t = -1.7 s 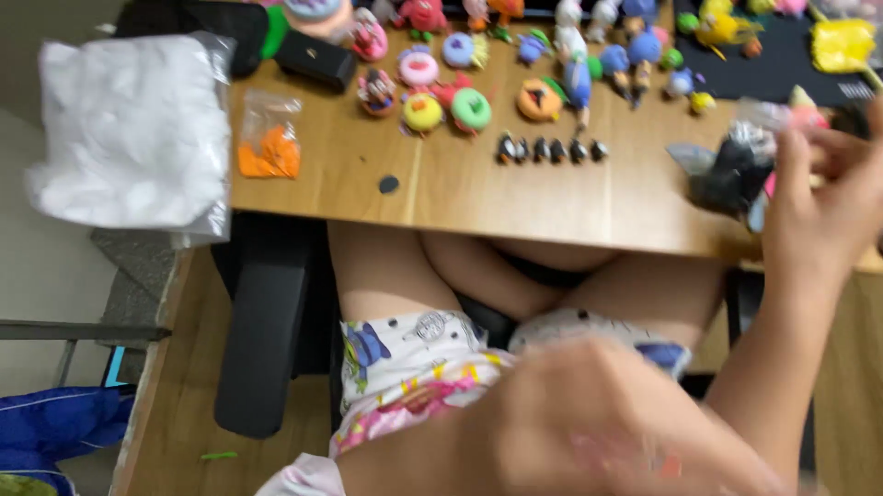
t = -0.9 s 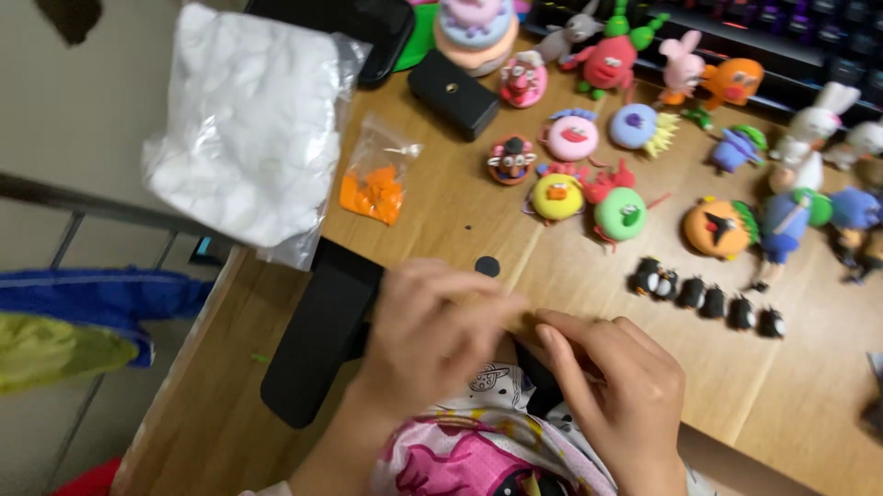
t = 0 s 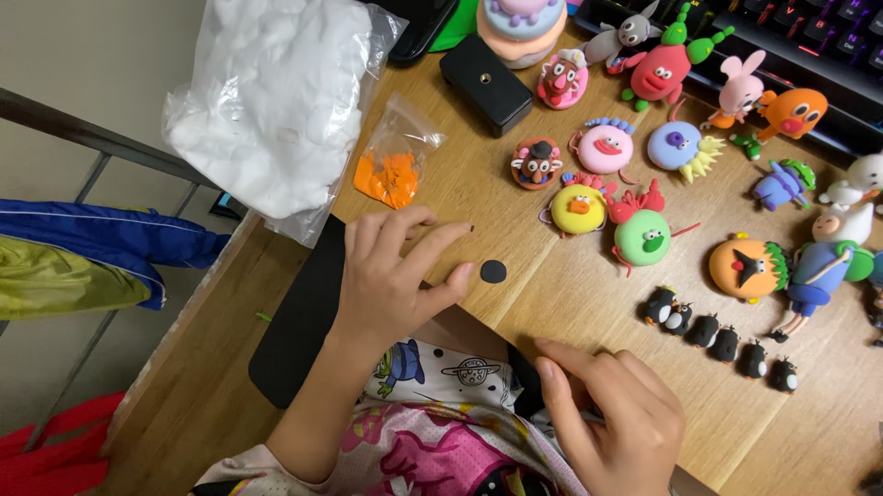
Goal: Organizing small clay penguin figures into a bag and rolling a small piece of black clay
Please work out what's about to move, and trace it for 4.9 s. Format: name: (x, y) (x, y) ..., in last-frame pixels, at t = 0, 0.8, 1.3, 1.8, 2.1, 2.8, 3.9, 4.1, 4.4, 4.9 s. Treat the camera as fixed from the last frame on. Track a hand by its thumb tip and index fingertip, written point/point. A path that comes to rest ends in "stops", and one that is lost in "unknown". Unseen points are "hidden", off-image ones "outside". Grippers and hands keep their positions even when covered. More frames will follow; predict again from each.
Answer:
left hand: (465, 256)/(465, 231) (494, 358)/(500, 264) (500, 362)/(505, 275) (498, 358)/(482, 258) (525, 369)/(512, 272) (515, 371)/(528, 286) (523, 366)/(513, 248) (527, 384)/(524, 281) (545, 392)/(565, 301) (528, 386)/(536, 308)
right hand: (543, 361)/(538, 347) (537, 346)/(530, 335) (541, 346)/(533, 335) (542, 343)/(535, 337) (540, 344)/(533, 336) (539, 347)/(531, 340) (538, 349)/(529, 341) (538, 350)/(530, 341) (545, 355)/(537, 348) (580, 357)/(565, 353)

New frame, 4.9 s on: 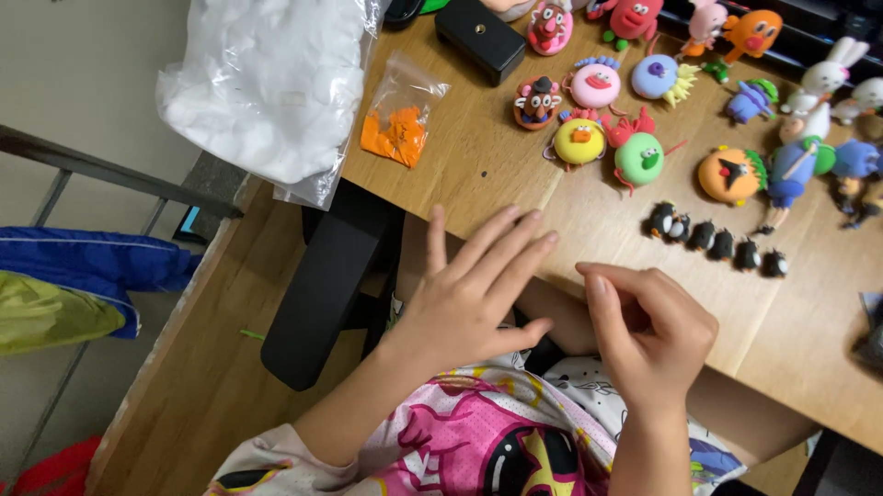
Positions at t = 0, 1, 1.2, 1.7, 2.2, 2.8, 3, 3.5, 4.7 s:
small piece of black clay: hidden (636, 349) (635, 369) hidden hidden (718, 436) hidden hidden hidden
left hand: (551, 315)/(554, 235) (624, 348)/(620, 262) (621, 366)/(632, 289) (562, 452)/(625, 348) (526, 405)/(614, 334) (518, 374)/(629, 335) (513, 350)/(655, 338) (536, 358)/(723, 420) (653, 450)/(679, 383)
right hand: (601, 271)/(586, 272) (632, 377)/(674, 333) (650, 389)/(657, 365) (652, 429)/(659, 416) (668, 447)/(680, 434) (727, 454)/(725, 410) (690, 425)/(697, 400) (720, 493)/(736, 458) (653, 433)/(668, 435)

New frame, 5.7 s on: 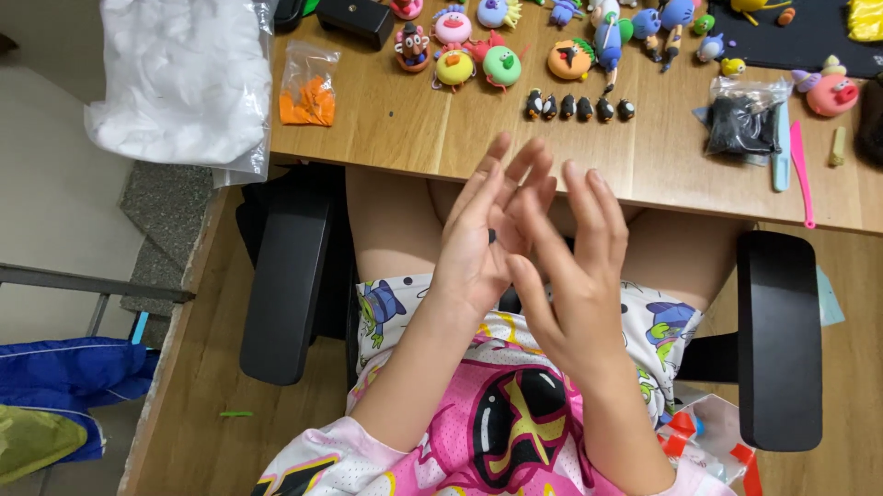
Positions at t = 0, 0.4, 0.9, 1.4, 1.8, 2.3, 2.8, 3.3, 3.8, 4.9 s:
small piece of black clay: (491, 236) hidden hidden hidden hidden (567, 283) (561, 279) (555, 274) (549, 270) (538, 249)
left hand: (500, 169)/(510, 140) (471, 154)/(546, 107) (488, 152)/(538, 103) (442, 254)/(498, 137) (473, 166)/(531, 119) (509, 194)/(570, 157) (522, 196)/(599, 177) (544, 200)/(647, 203) (505, 170)/(609, 157) (464, 163)/(571, 130)
right hand: (514, 255)/(518, 199) (488, 222)/(507, 115) (507, 246)/(514, 115) (466, 275)/(472, 144) (560, 278)/(558, 144) (677, 291)/(638, 138) (480, 315)/(467, 193) (580, 212)/(548, 164) (552, 271)/(544, 243) (534, 339)/(540, 244)

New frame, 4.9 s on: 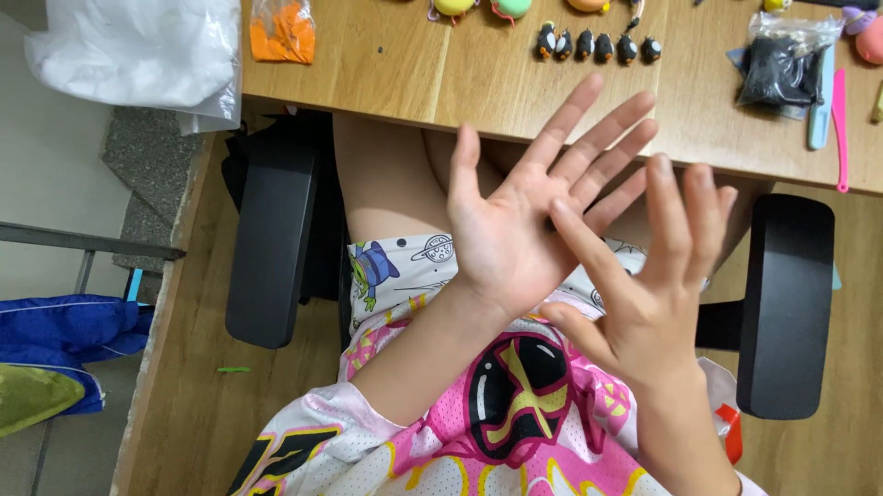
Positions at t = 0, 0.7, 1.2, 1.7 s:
small piece of black clay: (550, 220) (535, 224) (544, 231) (553, 238)
left hand: (468, 117)/(596, 78) (439, 115)/(570, 58) (476, 121)/(610, 80) (475, 126)/(607, 85)
right hand: (542, 320)/(552, 213) (540, 324)/(545, 222) (548, 263)/(546, 229) (534, 247)/(564, 220)

